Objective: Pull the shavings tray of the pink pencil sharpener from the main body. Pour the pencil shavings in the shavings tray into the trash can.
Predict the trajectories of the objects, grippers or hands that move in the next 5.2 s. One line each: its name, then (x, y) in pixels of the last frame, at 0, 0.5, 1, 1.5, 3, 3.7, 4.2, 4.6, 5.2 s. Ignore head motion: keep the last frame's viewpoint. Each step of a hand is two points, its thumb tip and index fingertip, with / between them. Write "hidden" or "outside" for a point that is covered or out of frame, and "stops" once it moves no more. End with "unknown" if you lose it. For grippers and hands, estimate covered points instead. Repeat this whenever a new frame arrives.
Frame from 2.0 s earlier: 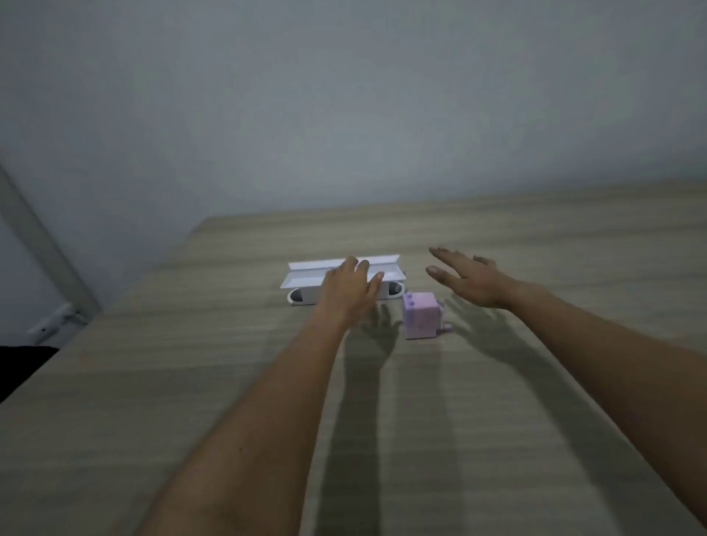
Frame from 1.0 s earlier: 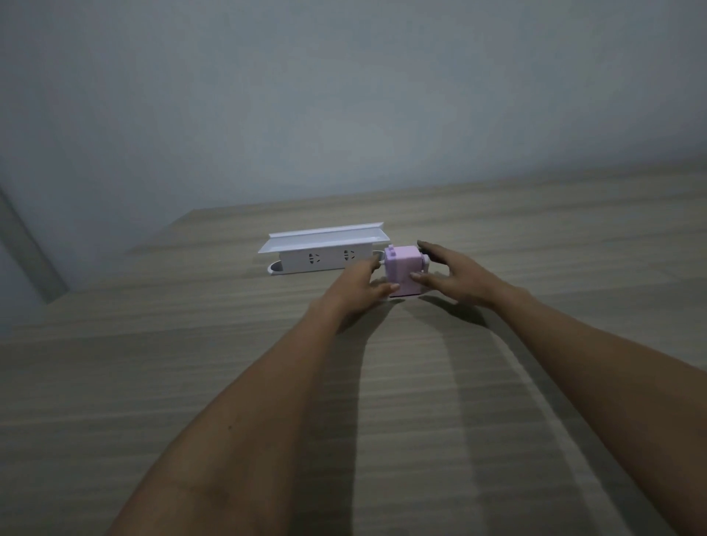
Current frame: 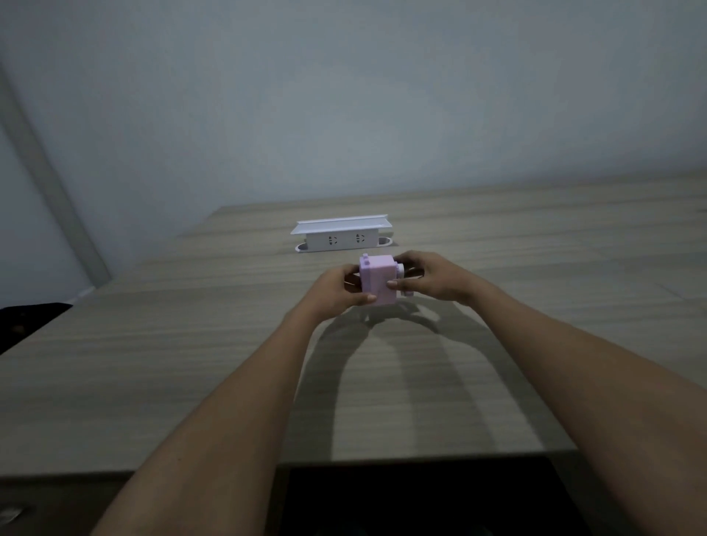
pink pencil sharpener body: (379, 279) (380, 308) stops
translucent pink shavings tray: hidden (367, 326) (336, 321) (339, 306) outside outside outside outside outside
left hand: (373, 301)/(370, 274) (368, 332)/(365, 302) (328, 336)/(315, 299) (329, 329)/(320, 282) outside outside outside outside outside
right hand: (393, 285)/(390, 264) (394, 317)/(392, 290) (396, 321)/(393, 292) (402, 307)/(408, 259) outside outside outside outside outside

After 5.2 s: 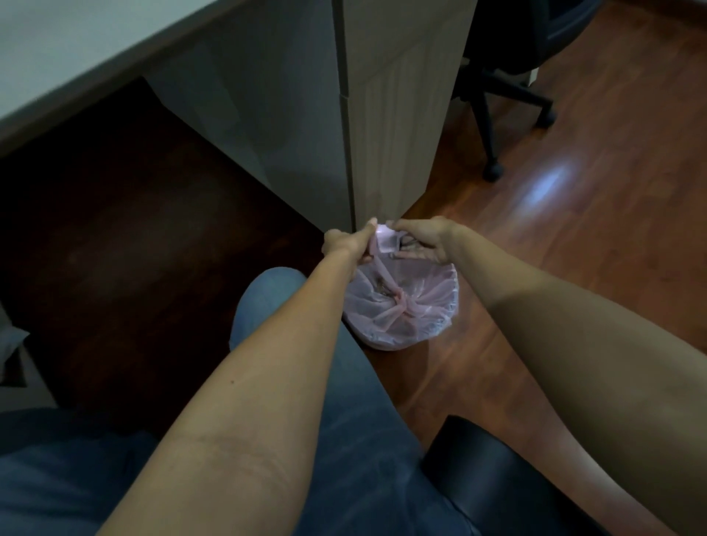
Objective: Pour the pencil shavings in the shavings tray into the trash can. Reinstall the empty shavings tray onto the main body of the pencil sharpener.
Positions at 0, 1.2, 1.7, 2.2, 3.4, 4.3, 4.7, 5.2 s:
translucent pink shavings tray: (386, 240) (393, 135) outside hidden outside outside outside hidden
left hand: (378, 222)/(362, 241) (383, 158)/(367, 126) outside unknown
right hand: (384, 230)/(392, 240) (412, 150)/(407, 125) outside unknown

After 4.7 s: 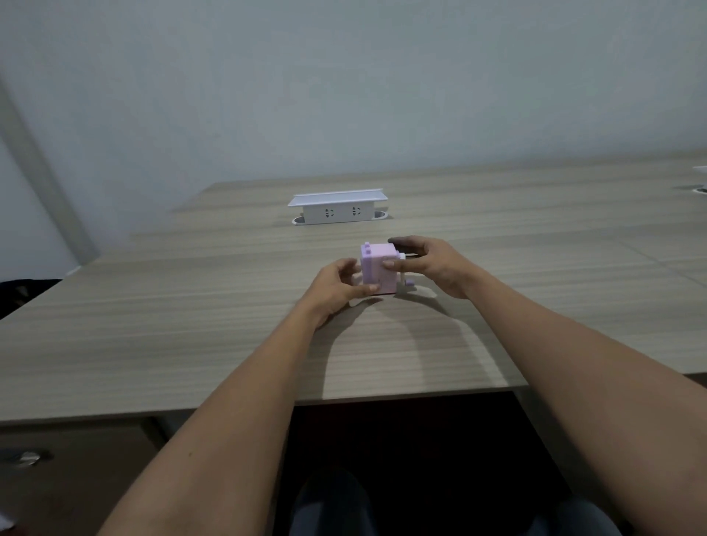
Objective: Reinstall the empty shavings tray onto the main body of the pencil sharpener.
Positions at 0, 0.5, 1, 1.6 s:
pink pencil sharpener body: (380, 267) (388, 244) (396, 210) (396, 212)
left hand: (377, 291)/(359, 264) (380, 253)/(374, 233) (389, 218)/(384, 205) (393, 226)/(378, 211)
right hand: (389, 268)/(389, 243) (401, 257)/(396, 238) (407, 219)/(404, 205) (405, 222)/(409, 206)

